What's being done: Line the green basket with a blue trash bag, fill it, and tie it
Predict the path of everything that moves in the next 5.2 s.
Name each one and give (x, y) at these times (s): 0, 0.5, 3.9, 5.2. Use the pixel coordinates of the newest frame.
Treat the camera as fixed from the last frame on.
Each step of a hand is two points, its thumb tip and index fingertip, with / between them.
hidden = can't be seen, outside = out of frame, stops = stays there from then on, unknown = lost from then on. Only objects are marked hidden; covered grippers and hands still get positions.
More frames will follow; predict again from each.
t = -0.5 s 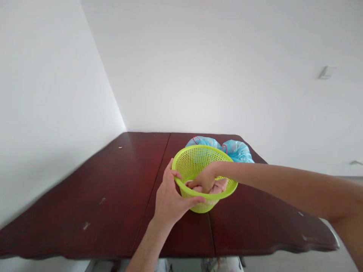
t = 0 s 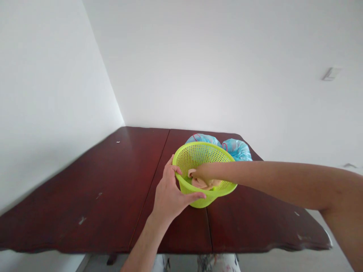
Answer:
pink towel: (204, 168) (197, 152) (123, 187) (123, 187)
blue drawstring trash bag: (203, 141) (203, 141) (195, 136) (200, 135)
left hand: (203, 192)/(180, 174) (207, 190)/(184, 164) (197, 136)/(193, 131) (193, 139)/(194, 136)

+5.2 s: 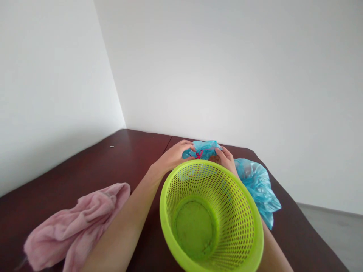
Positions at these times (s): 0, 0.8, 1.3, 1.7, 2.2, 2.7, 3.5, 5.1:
blue drawstring trash bag: (203, 151) (199, 150) (194, 153) (192, 153) (199, 150) (202, 154) stops
left hand: (192, 157)/(195, 153) (170, 139)/(170, 134) (169, 130)/(166, 131) (182, 151)/(183, 144) (175, 145)/(178, 147) (190, 153)/(189, 156) (188, 149)/(188, 152) (171, 145)/(177, 148)
right hand: (214, 147)/(215, 149) (233, 145)/(231, 153) (234, 150)/(233, 145) (202, 164)/(205, 162) (221, 147)/(220, 153) (209, 155)/(215, 150) (213, 157)/(215, 149) (227, 148)/(230, 151)

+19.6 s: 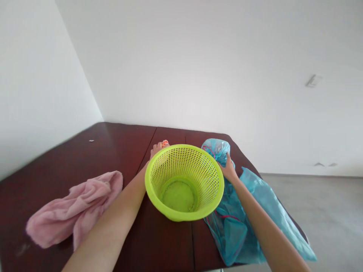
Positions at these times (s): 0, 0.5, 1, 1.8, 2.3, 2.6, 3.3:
blue drawstring trash bag: (216, 151) (205, 144) (202, 142) (183, 137) (182, 139) stops
right hand: (216, 161)/(226, 152) (208, 154)/(209, 144) (199, 140)/(200, 140) (186, 136)/(189, 136) (190, 133)/(190, 137) (190, 131)/(188, 136) (184, 136)/(186, 136)

